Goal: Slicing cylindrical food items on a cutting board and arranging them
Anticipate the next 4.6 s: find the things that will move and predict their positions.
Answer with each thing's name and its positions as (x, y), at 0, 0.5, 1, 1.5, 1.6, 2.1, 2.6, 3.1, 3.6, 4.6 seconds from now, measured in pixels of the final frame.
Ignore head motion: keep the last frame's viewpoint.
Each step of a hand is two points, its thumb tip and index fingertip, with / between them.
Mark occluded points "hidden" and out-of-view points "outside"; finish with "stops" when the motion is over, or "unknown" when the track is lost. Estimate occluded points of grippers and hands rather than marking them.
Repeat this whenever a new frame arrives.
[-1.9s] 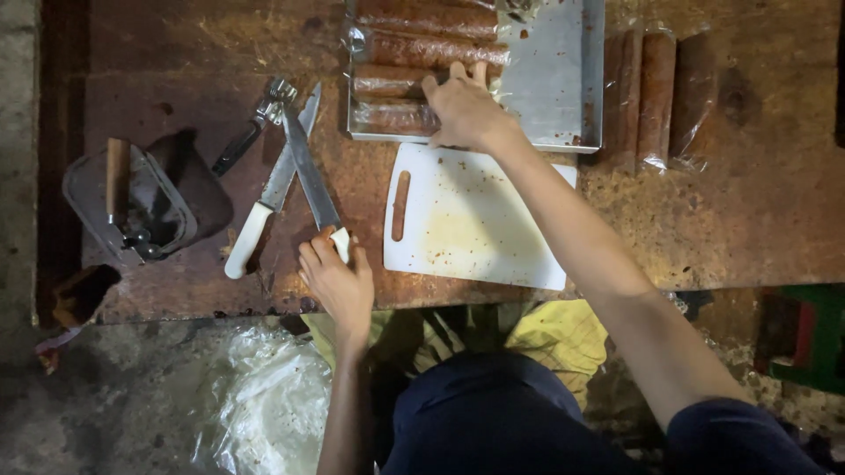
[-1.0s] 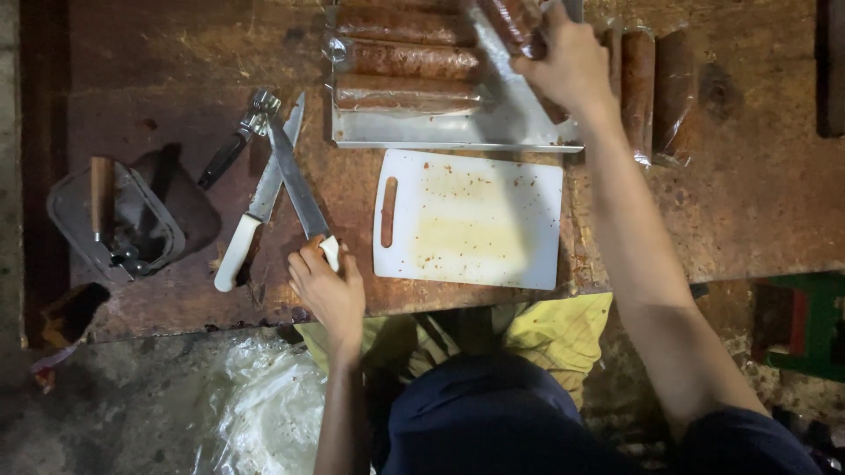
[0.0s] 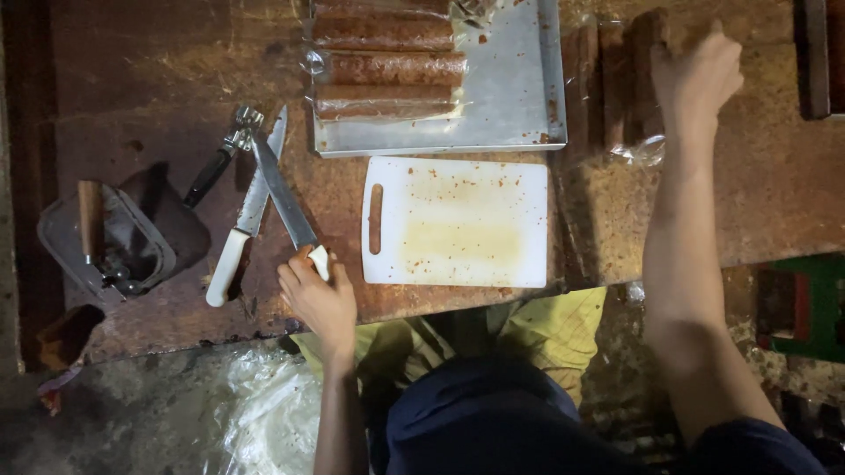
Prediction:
plastic-wrapped brown food roll: (385, 102) (385, 102) (381, 117) (384, 108) (389, 106) (421, 81) (493, 59) (603, 52) (600, 54) (619, 66)
right hand: (650, 34)/(702, 36) (411, 115)/(401, 92) (386, 145)/(397, 111) (410, 133)/(403, 98) (412, 132)/(405, 90) (443, 117)/(447, 81) (499, 88)/(515, 64) (581, 67)/(628, 42) (575, 36)/outside (407, 98)/(403, 56)

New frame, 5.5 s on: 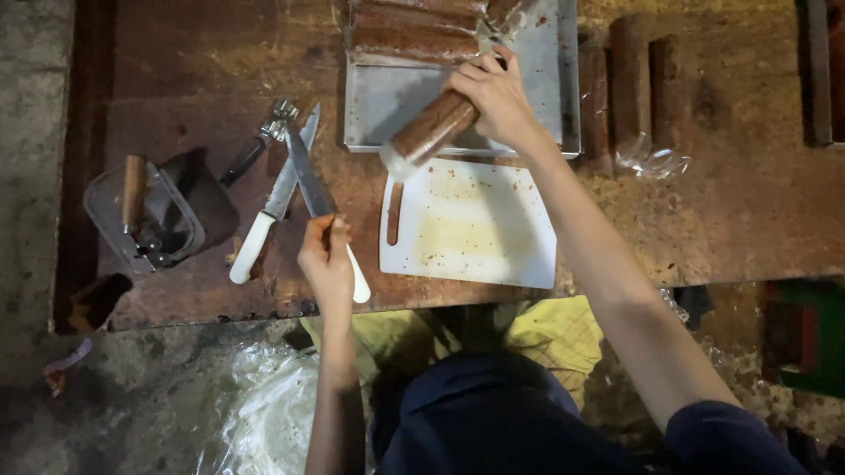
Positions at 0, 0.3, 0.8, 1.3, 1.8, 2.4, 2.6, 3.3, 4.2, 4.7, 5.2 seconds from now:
brown cylindrical food roll: (442, 119) (453, 144) (454, 158) (493, 164) (512, 158) (531, 161) (534, 160) (546, 163) (540, 166) (546, 171) (554, 175)
clear plastic wrapper sheet: (442, 119) (453, 144) (454, 158) (493, 164) (506, 157) (518, 166) (519, 167) (521, 173) (512, 174) stops
left hand: (335, 223)/(339, 221) (384, 197)/(388, 192) (452, 201)/(431, 170) (469, 190)/(468, 173) (475, 195)/(483, 186) (478, 196)/(489, 181) (483, 196)/(495, 180) (482, 196)/(496, 180) (475, 195)/(485, 177) (478, 199)/(486, 179) (469, 202)/(478, 182)
right hand: (465, 104)/(445, 91) (441, 128)/(440, 106) (481, 151)/(486, 107) (469, 170)/(511, 127) (488, 173)/(516, 122) (509, 169)/(516, 139) (518, 166)/(522, 142) (532, 159)/(526, 143) (538, 160)/(532, 144) (542, 163)/(534, 149) (545, 158)/(539, 147)

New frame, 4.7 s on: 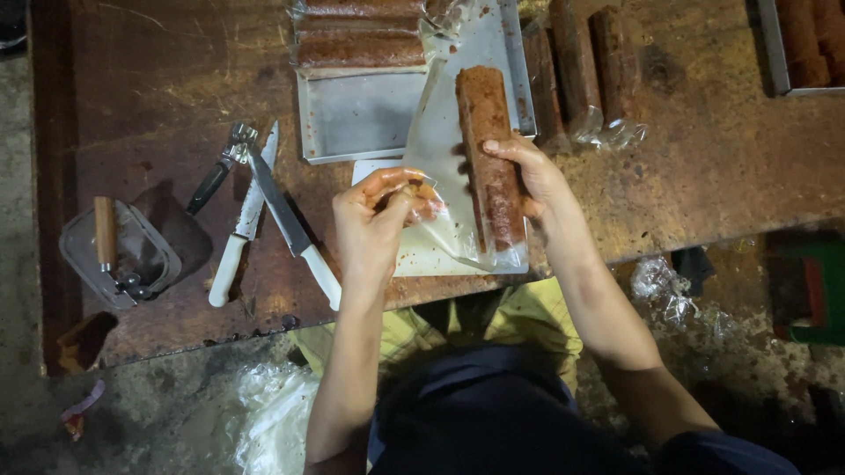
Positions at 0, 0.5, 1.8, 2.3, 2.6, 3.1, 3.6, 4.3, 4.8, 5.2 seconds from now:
brown cylindrical food roll: (491, 158) (493, 161) (501, 172) (501, 175) (500, 173) (495, 173) (500, 175) (470, 177) (438, 184) (431, 186)
clear plastic wrapper sheet: (452, 169) (448, 171) (439, 177) (430, 179) (421, 179) (405, 186) (374, 198) (173, 342) (139, 419) (218, 452)
left hand: (420, 195)/(424, 174) (410, 199)/(415, 178) (377, 208)/(385, 183) (368, 206)/(374, 180) (348, 207)/(355, 186) (324, 220)/(330, 199) (290, 234)/(291, 223) (74, 430)/(69, 416) outside outside
right hand: (485, 151)/(479, 138) (480, 145)/(478, 136) (495, 154)/(491, 147) (499, 142)/(485, 144) (501, 137)/(484, 145) (499, 132)/(473, 147) (492, 128)/(467, 147) (461, 140)/(438, 154) (423, 151)/(405, 166) (412, 152)/(402, 173)

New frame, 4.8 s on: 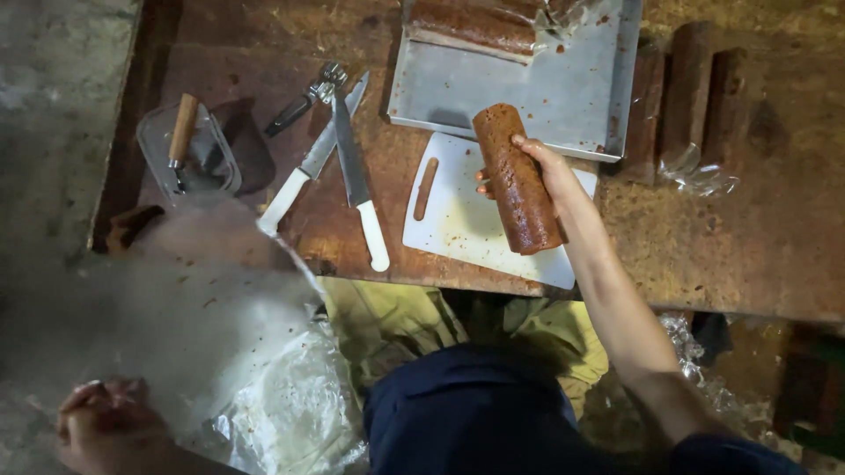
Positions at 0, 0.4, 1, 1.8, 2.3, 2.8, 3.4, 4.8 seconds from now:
brown cylindrical food roll: (518, 178) (511, 178) (507, 199) (495, 218) stops
clear plastic wrapper sheet: (178, 317) (221, 373) (280, 381) (289, 367) stops
long white-handled knife with dark blade: (357, 185) (357, 185) (357, 185) (356, 185) (376, 214) (451, 181) (453, 183) (445, 207)
left hand: (107, 404)/(89, 413) (158, 460)/(163, 465) (203, 418)/(195, 421) (385, 215)/(348, 202) (382, 244)/(369, 234) (446, 226)/(434, 228) (451, 221)/(438, 224) (441, 252)/(429, 250)
right hand: (516, 141)/(489, 151) (507, 138)/(483, 157) (481, 199)/(491, 155) (474, 229)/(463, 188) (460, 235)/(458, 191) (462, 232)/(465, 197) (462, 231)/(466, 198) (456, 226)/(464, 196)

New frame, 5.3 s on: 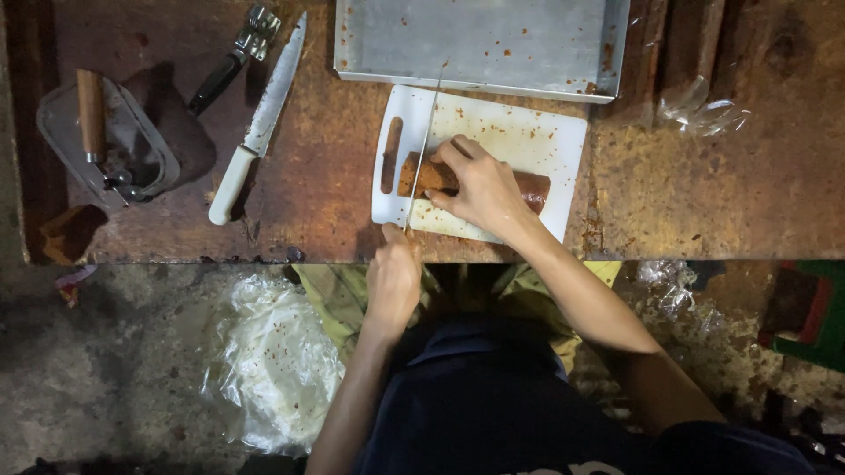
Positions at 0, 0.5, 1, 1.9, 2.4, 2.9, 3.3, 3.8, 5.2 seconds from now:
long white-handled knife with dark blade: (415, 189) (410, 218) (396, 265) (417, 192) (433, 143) (437, 149) (436, 159) (429, 189) (409, 260)
left hand: (416, 246)/(399, 238) (411, 269)/(388, 255) (399, 313)/(398, 344) (414, 239)/(399, 230) (428, 201)/(420, 204) (435, 195)/(424, 202) (432, 207)/(423, 214) (428, 238)/(416, 237) (409, 305)/(395, 307)
right hand: (430, 202)/(437, 167) (431, 201)/(437, 165) (429, 197)/(434, 156) (433, 207)/(437, 164) (452, 217)/(457, 156) (455, 212)/(457, 161) (450, 208)/(455, 160) (445, 206)/(456, 161) (453, 205)/(453, 162)

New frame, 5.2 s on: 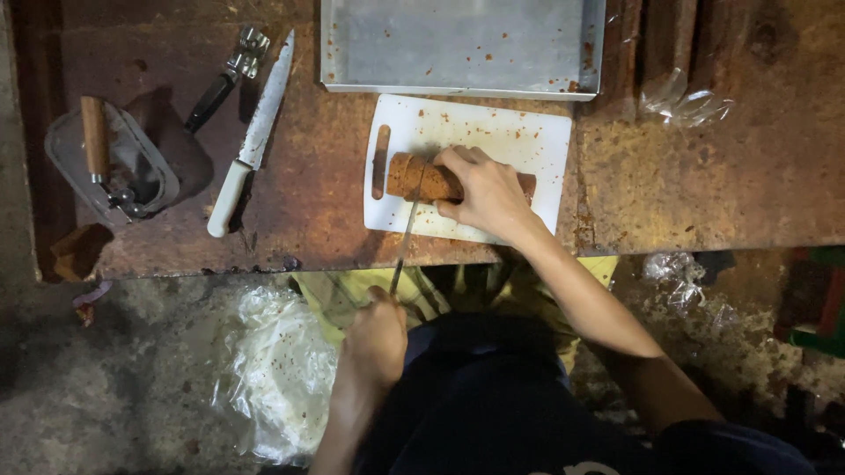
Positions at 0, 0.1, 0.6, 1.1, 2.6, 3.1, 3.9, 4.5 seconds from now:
long white-handled knife with dark blade: (400, 261) (401, 259) (410, 221) (418, 196) (408, 240) (443, 161) (436, 182) (425, 225)
left hand: (401, 306)/(388, 308) (403, 299)/(390, 300) (412, 269)/(401, 270) (417, 238)/(404, 236) (410, 286)/(398, 282) (439, 206)/(429, 216) (433, 228)/(424, 232) (422, 272)/(411, 271)
right hand: (440, 206)/(438, 164) (441, 206)/(438, 165) (440, 210)/(440, 169) (439, 210)/(439, 169) (451, 224)/(445, 169) (457, 214)/(460, 173) stops

